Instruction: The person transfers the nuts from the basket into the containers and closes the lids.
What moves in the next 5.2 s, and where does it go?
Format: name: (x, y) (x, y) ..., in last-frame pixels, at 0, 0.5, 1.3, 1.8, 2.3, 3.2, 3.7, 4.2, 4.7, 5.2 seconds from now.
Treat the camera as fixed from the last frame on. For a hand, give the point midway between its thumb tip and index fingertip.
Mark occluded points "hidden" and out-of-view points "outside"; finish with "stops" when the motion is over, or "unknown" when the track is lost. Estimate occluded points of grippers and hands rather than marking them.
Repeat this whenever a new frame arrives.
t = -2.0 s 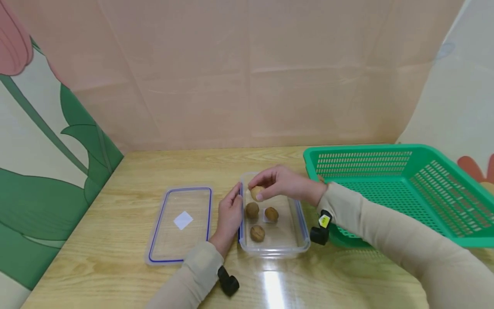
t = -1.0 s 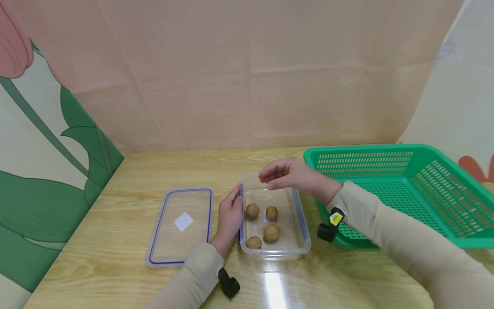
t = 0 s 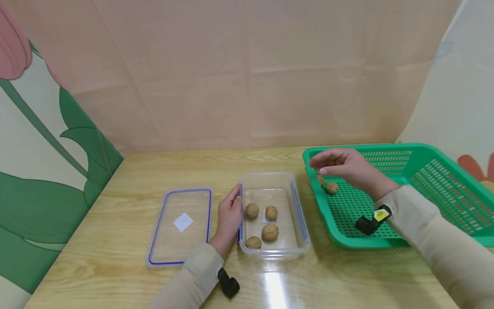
light brown walnut: (331, 187) (331, 187) (331, 187) (331, 187) (331, 186) (333, 173) (334, 159) (326, 156) (313, 159) (299, 164)
right hand: (326, 167) (338, 167) (338, 179) (336, 184) (337, 185) (339, 173) (341, 158) (333, 154) (320, 157) (307, 161)

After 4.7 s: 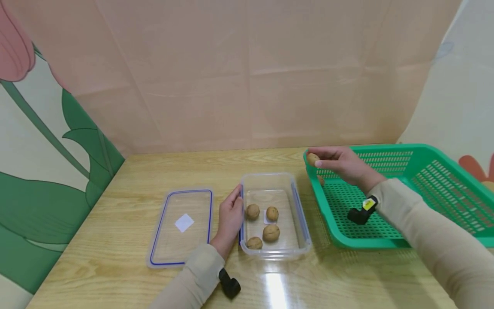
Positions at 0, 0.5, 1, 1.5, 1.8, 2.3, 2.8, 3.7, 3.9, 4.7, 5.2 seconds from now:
light brown walnut: (313, 160) (299, 165) (287, 169) (275, 179) (266, 187) (265, 201) (262, 222) stops
right hand: (321, 157) (307, 162) (295, 167) (282, 177) (273, 186) (272, 189) (280, 175) (314, 155) (322, 153) (336, 160) (331, 171)

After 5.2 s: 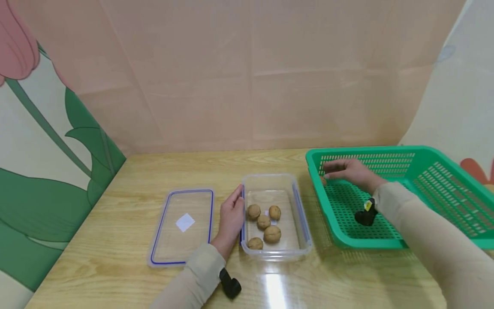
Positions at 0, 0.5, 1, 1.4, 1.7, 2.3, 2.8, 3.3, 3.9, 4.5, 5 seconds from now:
brown walnut: (323, 181) (323, 181) (325, 186) (325, 181) (326, 173) (329, 162) (330, 156) (322, 152) (301, 158) (283, 171) (269, 184)
right hand: (333, 172) (330, 179) (329, 185) (329, 180) (331, 175) (334, 164) (336, 156) (327, 153) (307, 158) (290, 172) (276, 185)

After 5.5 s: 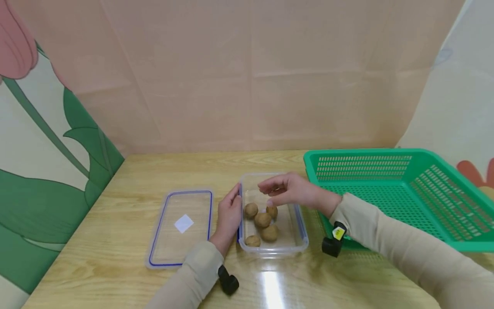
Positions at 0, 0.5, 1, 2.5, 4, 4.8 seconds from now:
clear lid with blue seal: (182, 227) (182, 227) (182, 227) (177, 227) (269, 201) (269, 183)
left hand: (248, 189) (243, 184) (181, 190) (155, 218) (242, 191) (228, 191)
right hand: (273, 195) (285, 201) (228, 207) (220, 214) (314, 193) (325, 190)

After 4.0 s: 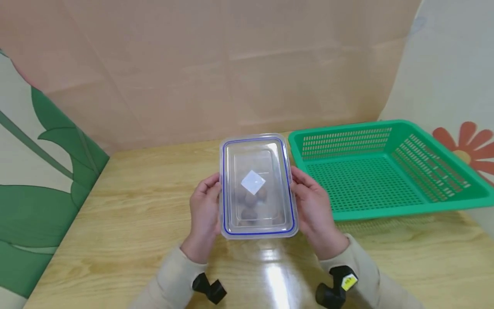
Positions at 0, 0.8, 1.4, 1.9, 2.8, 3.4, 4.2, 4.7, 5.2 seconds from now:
clear lid with blue seal: (257, 185) (255, 168) (260, 173) (249, 170) (256, 187) (260, 192) stops
left hand: (229, 178) (214, 180) (220, 177) (221, 179) (231, 196) (237, 201) (236, 201) (232, 200) (236, 197)
right hand: (300, 173) (310, 169) (312, 169) (294, 173) (300, 196) (303, 197) (302, 197) stops

